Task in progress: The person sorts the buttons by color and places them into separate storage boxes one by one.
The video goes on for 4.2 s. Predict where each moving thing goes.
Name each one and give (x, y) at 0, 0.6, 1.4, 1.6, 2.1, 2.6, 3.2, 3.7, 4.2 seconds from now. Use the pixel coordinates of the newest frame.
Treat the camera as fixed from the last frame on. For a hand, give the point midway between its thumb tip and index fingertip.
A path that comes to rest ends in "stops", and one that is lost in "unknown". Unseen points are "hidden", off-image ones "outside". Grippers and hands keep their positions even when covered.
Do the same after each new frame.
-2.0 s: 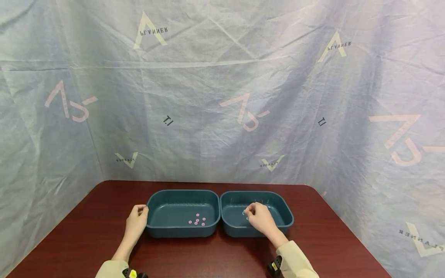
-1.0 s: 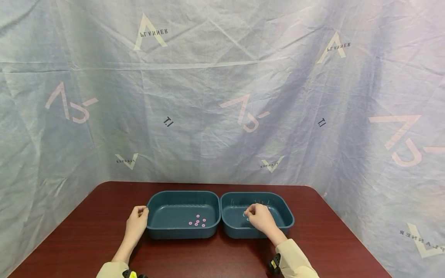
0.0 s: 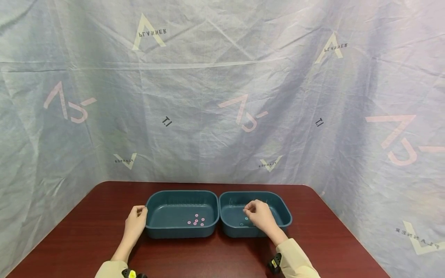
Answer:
right hand: (245, 212) (236, 214) (226, 227) (223, 232) (216, 244) (213, 261) (213, 276) outside outside

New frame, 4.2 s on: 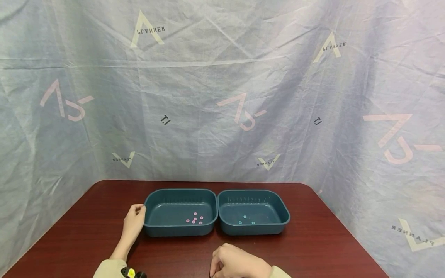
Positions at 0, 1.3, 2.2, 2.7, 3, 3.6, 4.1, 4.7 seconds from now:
small light blue button: hidden (212, 267) (222, 234) (228, 224) (234, 219) (241, 215) (244, 212) (250, 210)
right hand: outside (213, 267) (223, 233) (230, 223) (235, 218) (244, 215) (247, 213) (253, 211)

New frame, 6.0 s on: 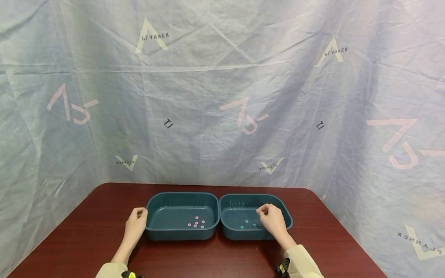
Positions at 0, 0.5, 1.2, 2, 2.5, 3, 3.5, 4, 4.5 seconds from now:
right hand: (258, 212) (253, 210) (231, 227) (217, 255) (215, 264) (214, 273) outside stops

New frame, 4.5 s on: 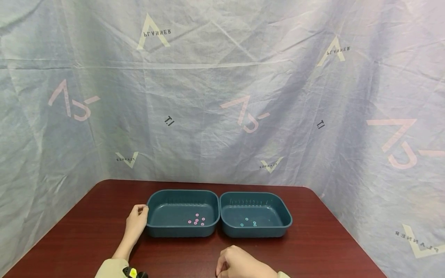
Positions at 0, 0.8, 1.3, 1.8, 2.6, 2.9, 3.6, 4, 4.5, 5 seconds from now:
small light blue button: hidden (218, 275) (219, 267) (220, 255) (225, 232) (228, 224) (238, 214) (241, 213) (243, 211) (240, 221)
right hand: (219, 277) (219, 275) (219, 266) (221, 255) (227, 231) (230, 223) (239, 215) (243, 214) (245, 212) (245, 211)

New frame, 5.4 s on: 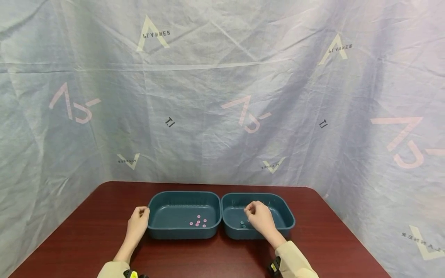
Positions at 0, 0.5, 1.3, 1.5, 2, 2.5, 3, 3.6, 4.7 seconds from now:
right hand: (246, 213) (242, 217) (227, 234) (224, 241) (219, 258) (220, 276) outside outside outside

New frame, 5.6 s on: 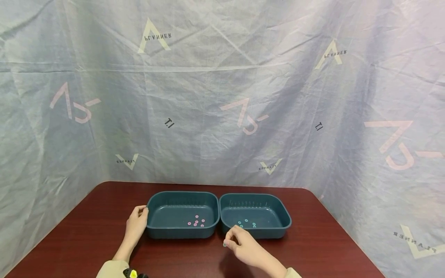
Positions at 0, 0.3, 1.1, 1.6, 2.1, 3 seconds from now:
small light blue button: (225, 245) (227, 241) (241, 221) (247, 214) (253, 213) (261, 213)
right hand: (225, 244) (228, 239) (242, 222) (249, 216) (254, 214) (266, 214)

